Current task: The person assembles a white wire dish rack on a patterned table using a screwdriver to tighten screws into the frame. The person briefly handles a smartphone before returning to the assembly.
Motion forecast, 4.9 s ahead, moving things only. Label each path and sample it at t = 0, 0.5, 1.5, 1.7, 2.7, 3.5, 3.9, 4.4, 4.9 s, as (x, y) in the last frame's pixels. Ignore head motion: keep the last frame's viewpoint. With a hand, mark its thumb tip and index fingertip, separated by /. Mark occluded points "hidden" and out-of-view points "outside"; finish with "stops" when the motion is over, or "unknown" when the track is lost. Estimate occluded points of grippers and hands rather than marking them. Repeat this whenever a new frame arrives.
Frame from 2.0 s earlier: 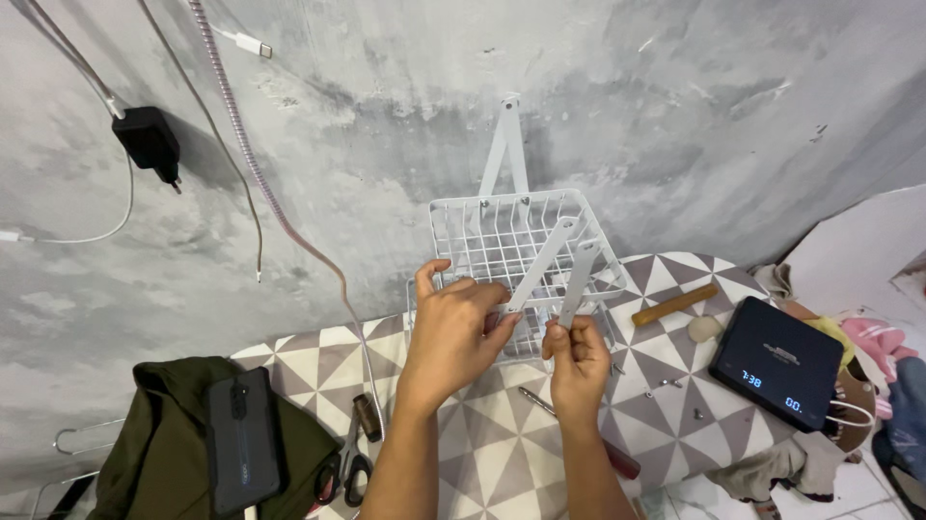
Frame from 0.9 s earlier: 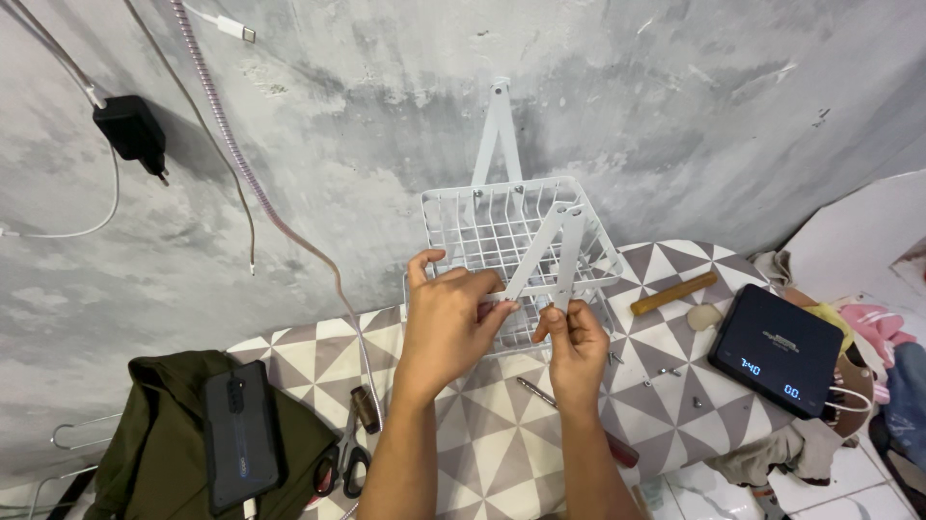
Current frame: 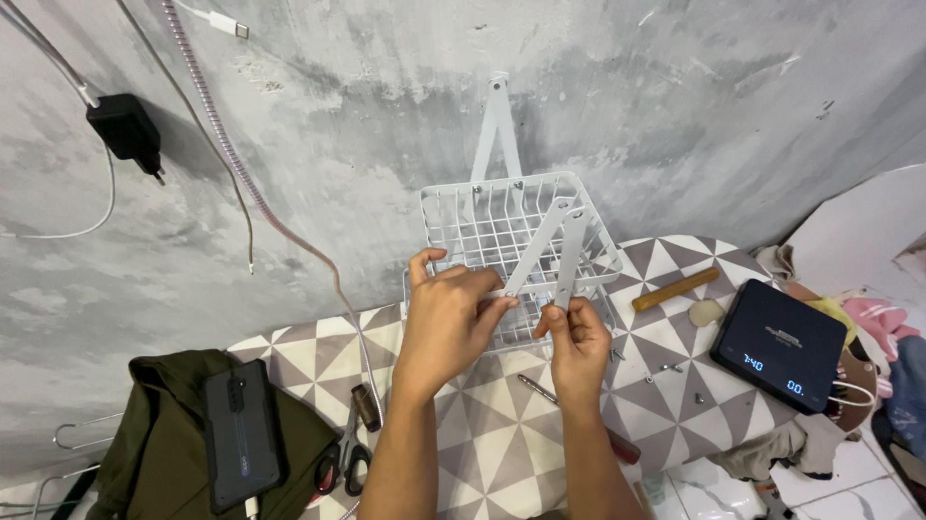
small silver screw: (674, 368) (674, 368) (678, 368) (684, 367) (508, 294) (505, 295) (507, 296) (513, 296) hidden
right hand: (550, 306)/(547, 316) (560, 324)/(569, 310) (684, 378)/(682, 364) (680, 369)/(682, 360) (511, 300)/(517, 294) (518, 303)/(511, 291) (518, 297)/(519, 293) (525, 298)/(525, 290) (661, 338)/(666, 325)

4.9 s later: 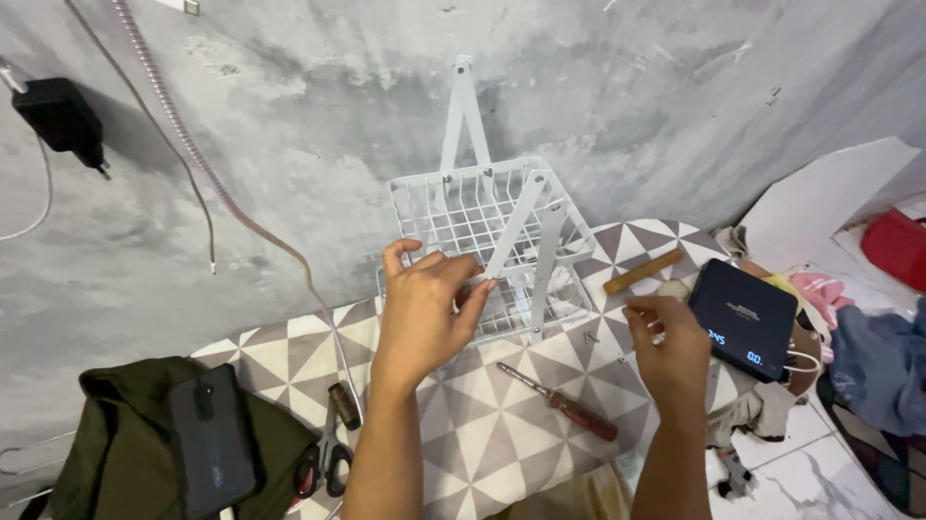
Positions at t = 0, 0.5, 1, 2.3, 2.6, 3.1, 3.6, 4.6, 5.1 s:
small metal nut: (619, 360) (619, 360) (611, 356) (488, 268) (489, 267) hidden hidden hidden hidden
right hand: (630, 316)/(634, 303) (627, 357)/(629, 353) (612, 358)/(615, 355) (498, 278)/(494, 269) (499, 278)/(491, 269) (494, 282)/(494, 272) (496, 281)/(494, 270) (488, 278)/(491, 284) (475, 254)/(492, 280)

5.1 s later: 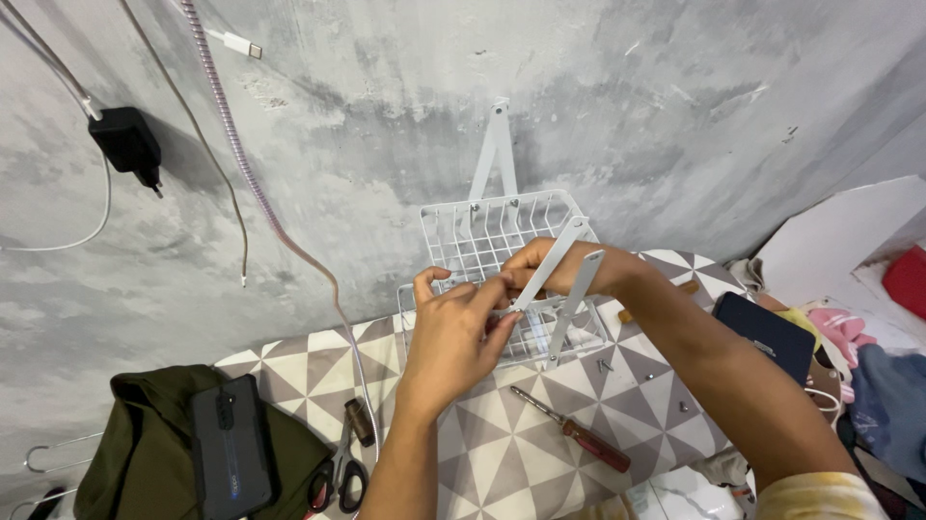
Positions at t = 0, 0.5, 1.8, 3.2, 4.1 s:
red-handled screwdriver: (569, 426) (569, 426) (593, 426) (620, 402) (628, 400)
left hand: (518, 318)/(511, 295) (515, 316)/(504, 299) (534, 321)/(534, 312) (536, 323)/(537, 318) (542, 328)/(543, 320)
right hand: (497, 280)/(512, 306) (499, 265)/(511, 298) (611, 446)/(607, 427) (639, 444)/(659, 415) (651, 445)/(678, 426)

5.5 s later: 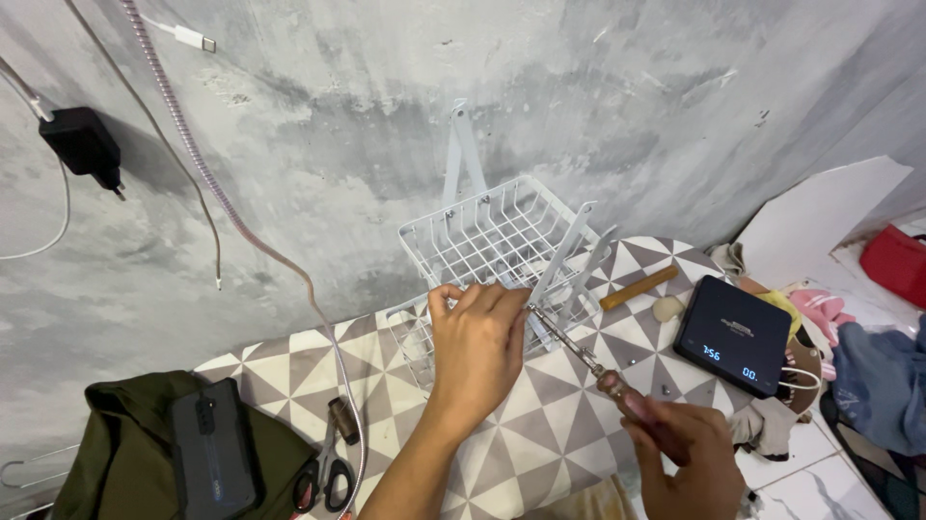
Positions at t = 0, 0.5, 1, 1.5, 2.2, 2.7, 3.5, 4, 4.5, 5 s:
right hand: (635, 423)/(658, 406) (641, 423)/(661, 404) (636, 426)/(672, 410) (643, 418)/(676, 396) (639, 416)/(657, 402) (656, 408)/(676, 385) (639, 418)/(659, 398) (650, 412)/(666, 379) (661, 407)/(653, 383) (637, 417)/(658, 398)

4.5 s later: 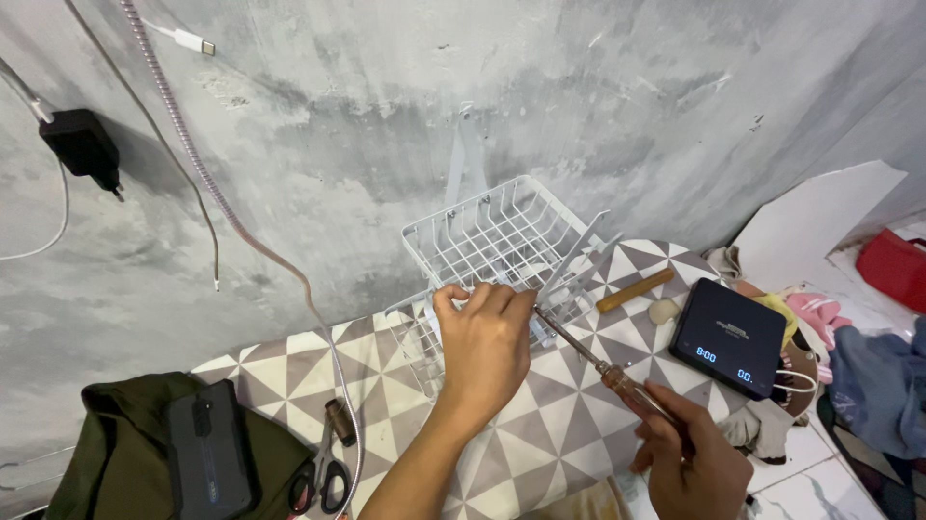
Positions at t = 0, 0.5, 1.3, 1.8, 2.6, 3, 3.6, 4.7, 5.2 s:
white wire dish rack: (498, 260) (500, 262) (501, 261) (502, 260) (500, 261) (501, 261) (501, 260) (509, 266) (514, 270)
red-handled screwdriver: (612, 376) (612, 379) (612, 377) (610, 377) (610, 379) (615, 373) (614, 379) (578, 405) (578, 405)
small silver screw: hidden hidden hidden hidden hidden hidden hidden (657, 380) (611, 361)
left hand: (523, 315)/(534, 299) (522, 319)/(534, 300) (522, 319)/(536, 297) (524, 317)/(539, 299) (527, 315)/(537, 298) (524, 317)/(539, 296) (535, 315)/(541, 298) (562, 326)/(546, 264) (565, 316)/(541, 276)
right hand: (662, 413)/(655, 390) (638, 423)/(659, 404) (635, 420)/(653, 399) (646, 410)/(638, 377) (623, 411)/(648, 389) (648, 401)/(636, 377) (664, 410)/(630, 380) (660, 388)/(663, 376) (626, 370)/(620, 358)

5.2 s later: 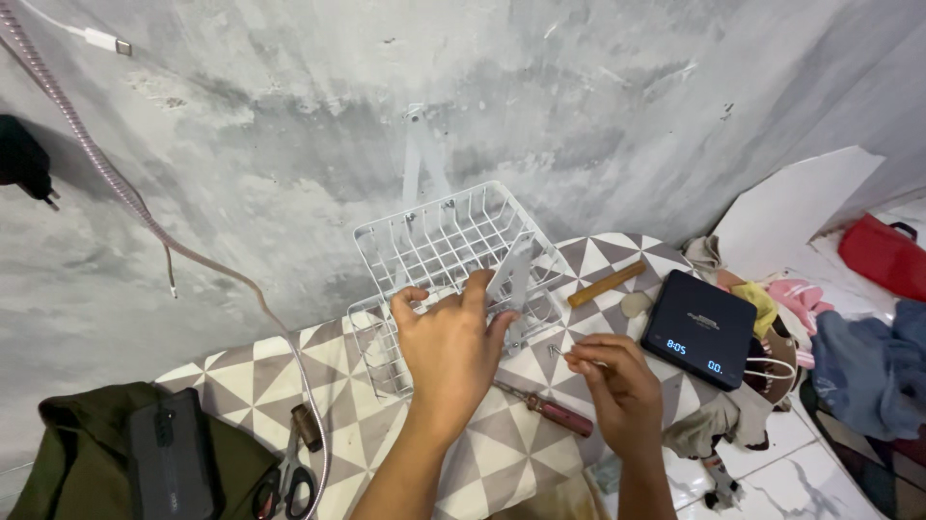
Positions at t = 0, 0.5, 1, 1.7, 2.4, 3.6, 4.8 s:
small silver screw: (567, 355) (525, 310) (536, 281) (553, 235) (545, 246) (514, 295) (520, 297)
left hand: (514, 313)/(487, 273) (511, 306)/(481, 282) (510, 307)/(476, 274) (503, 305)/(466, 276) (497, 300)/(469, 274) (507, 303)/(482, 275) (518, 300)/(490, 290)
right hand: (584, 364)/(577, 352) (530, 317)/(533, 306) (576, 276)/(573, 257) (553, 237)/(567, 229) (554, 249)/(572, 235) (515, 303)/(527, 279) (522, 296)/(529, 290)

